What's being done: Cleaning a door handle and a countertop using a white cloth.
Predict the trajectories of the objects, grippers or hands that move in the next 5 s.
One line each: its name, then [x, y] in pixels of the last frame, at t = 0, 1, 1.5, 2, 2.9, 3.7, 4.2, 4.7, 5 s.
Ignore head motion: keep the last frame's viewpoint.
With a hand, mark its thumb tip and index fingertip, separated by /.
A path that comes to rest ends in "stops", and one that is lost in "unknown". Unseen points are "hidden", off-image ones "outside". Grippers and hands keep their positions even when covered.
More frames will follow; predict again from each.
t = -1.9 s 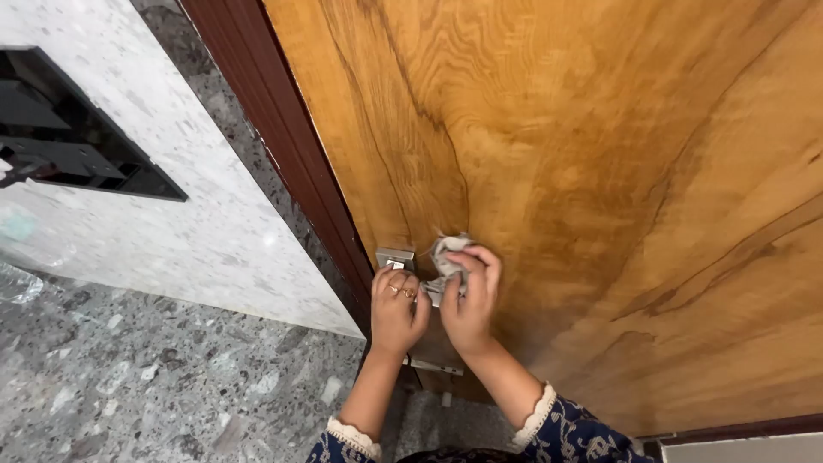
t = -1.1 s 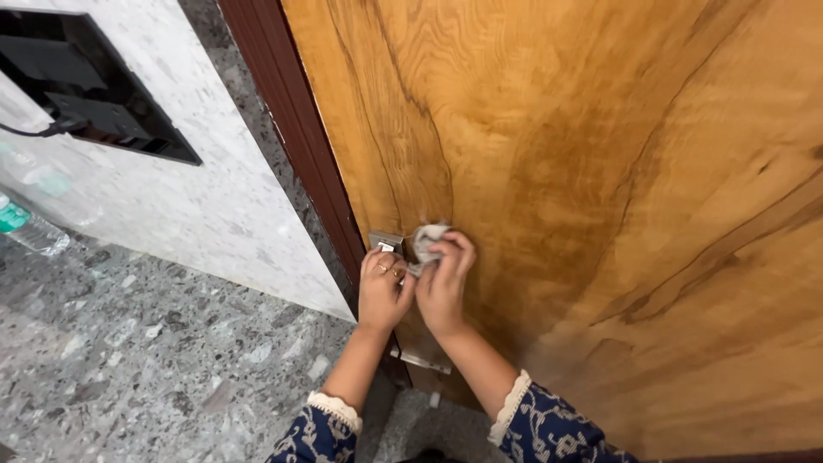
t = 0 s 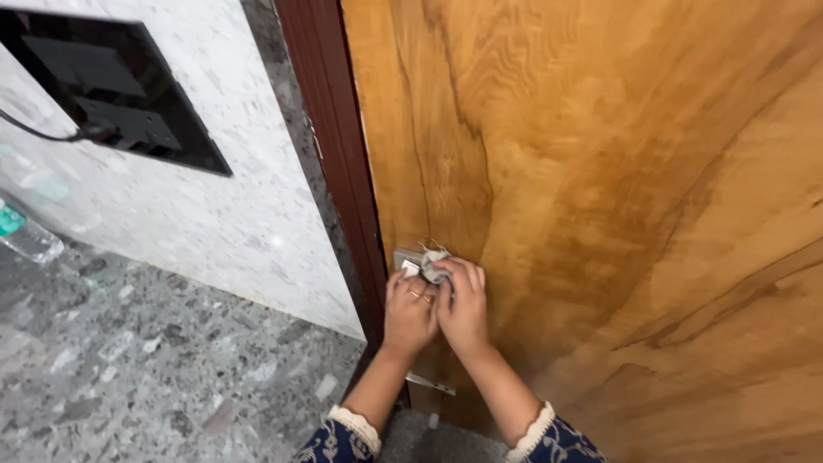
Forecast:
white cloth: [435, 265] [441, 272] [440, 270] [449, 274] [474, 267] [403, 231] [428, 230] [428, 235] [411, 238]
right hand: [445, 282]/[434, 268] [451, 287]/[443, 271] [450, 287]/[442, 270] [458, 289]/[456, 270] [491, 263]/[497, 254] [421, 243]/[399, 228] [419, 246]/[402, 246] [441, 245]/[421, 233] [418, 251]/[398, 247]

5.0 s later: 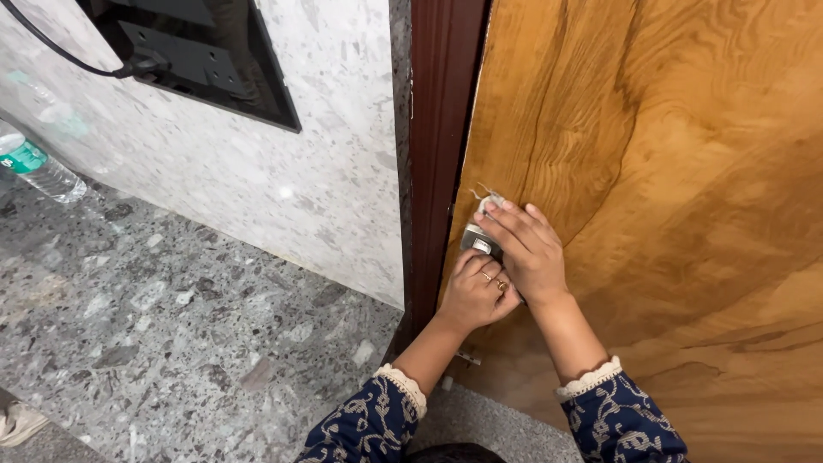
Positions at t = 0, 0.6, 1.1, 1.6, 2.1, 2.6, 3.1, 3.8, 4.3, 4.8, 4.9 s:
white cloth: [490, 210] [485, 237] [495, 241] [494, 236] [500, 245] [507, 251] [556, 270] [569, 283] stops
left hand: [513, 280]/[505, 279] [512, 289]/[510, 279] [515, 286]/[512, 272] [505, 288]/[513, 264] [504, 292]/[511, 271] [469, 293]/[474, 291] [510, 268]/[505, 274] [506, 241]/[499, 255] [499, 245]/[494, 252] stops
right hand: [497, 224]/[475, 219] [510, 244]/[478, 230] [512, 262]/[490, 228] [499, 259]/[490, 228] [500, 269]/[486, 252] [489, 276]/[488, 260] [525, 294]/[530, 287] [535, 307]/[530, 283] [519, 291]/[504, 265] [519, 291]/[506, 271] [528, 297]/[512, 275]

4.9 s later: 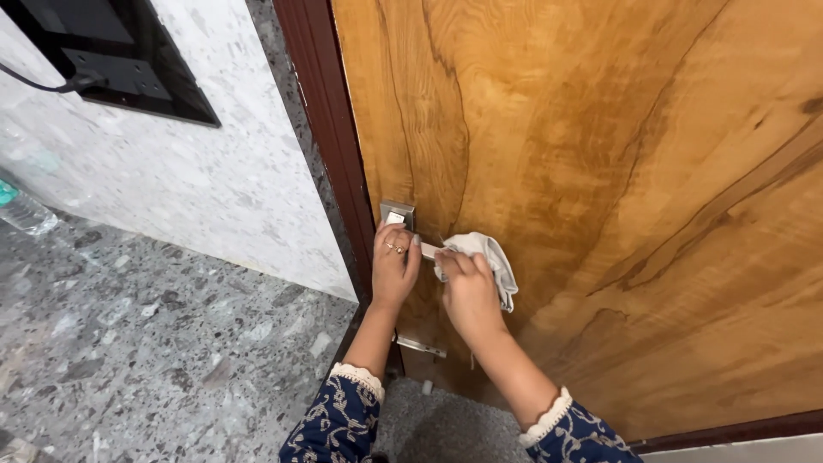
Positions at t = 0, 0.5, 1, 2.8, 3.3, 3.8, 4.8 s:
white cloth: [481, 261] [486, 264] [466, 251] hidden [311, 421] [295, 441] [328, 360]
left hand: [419, 238]/[416, 242] [420, 237]/[419, 241] [421, 236]/[418, 240] [308, 377]/[288, 347] [273, 462]/[254, 429] outside/[238, 459] outside

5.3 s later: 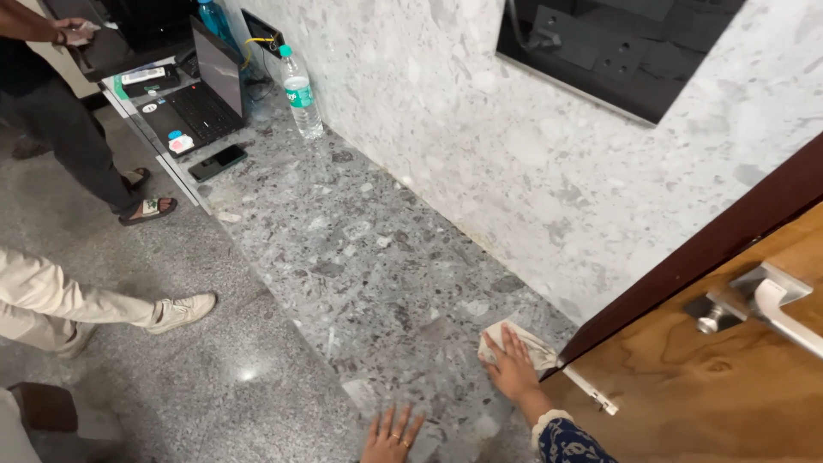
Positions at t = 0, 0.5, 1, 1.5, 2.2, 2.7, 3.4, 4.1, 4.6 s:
white cloth: [516, 346] [467, 363] [433, 431] [408, 375] [444, 406] [490, 361] [516, 334] [432, 419] [424, 378]
left hand: [412, 439]/[421, 411] [385, 446]/[390, 401] [359, 411]/[353, 364] [357, 405]/[351, 356] [371, 417]/[352, 357] [371, 419]/[351, 351] [382, 422]/[360, 349] [363, 396]/[379, 360] [357, 376]/[358, 323]
right hand: [480, 359]/[485, 333] [432, 373]/[441, 345] [398, 462]/[396, 421] [368, 383]/[379, 360] [410, 422]/[413, 395] [455, 371]/[463, 343] [476, 338]/[487, 316] [397, 426]/[392, 410] [397, 402]/[394, 367]

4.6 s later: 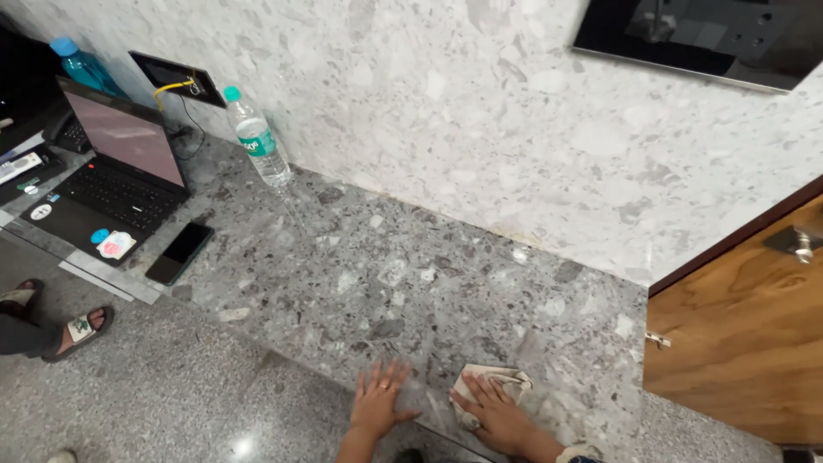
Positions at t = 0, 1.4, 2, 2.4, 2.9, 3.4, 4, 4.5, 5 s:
white cloth: [490, 391] [587, 423] [574, 400] [603, 356] [583, 324] [440, 345] [565, 355] [461, 384] [572, 397]
left hand: [417, 415]/[406, 365] [371, 412]/[366, 355] [391, 413]/[363, 347] [398, 419]/[371, 352] [404, 422]/[377, 357] [406, 422]/[379, 353] [409, 413]/[379, 346] [403, 410]/[377, 344] [394, 399]/[368, 338]
right hand: [474, 426]/[454, 392] [549, 412]/[568, 388] [537, 398]/[556, 370] [566, 345]/[587, 325] [555, 302]/[577, 294] [424, 378]/[411, 343] [531, 352]/[540, 332] [442, 417]/[430, 388] [541, 418]/[540, 382]

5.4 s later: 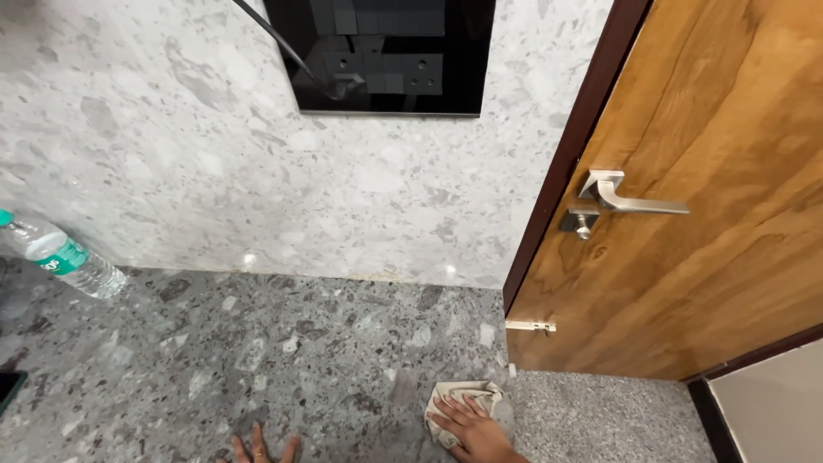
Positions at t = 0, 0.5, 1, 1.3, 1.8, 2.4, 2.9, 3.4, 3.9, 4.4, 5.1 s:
white cloth: [462, 406] [470, 363] [466, 315] [465, 306] [462, 304] [443, 452] [416, 445] [401, 422] [390, 409] [395, 390] [290, 453]
left hand: [300, 442]/[291, 428] [295, 455]/[287, 443] [290, 454]/[255, 442] [290, 453]/[256, 440] [291, 451]/[258, 439] [286, 449]/[255, 435] [285, 445]/[254, 431] [288, 443]/[257, 432] [282, 449]/[251, 436] [286, 447]/[256, 434] outside/[228, 461]
right hand: [454, 449]/[432, 417] [450, 391]/[441, 363] [449, 336]/[441, 313] [445, 322]/[440, 305] [443, 321]/[440, 303] [429, 462]/[425, 448] outside [401, 461]/[375, 440] [383, 448]/[361, 425] [381, 421]/[368, 395] outside/[259, 454]

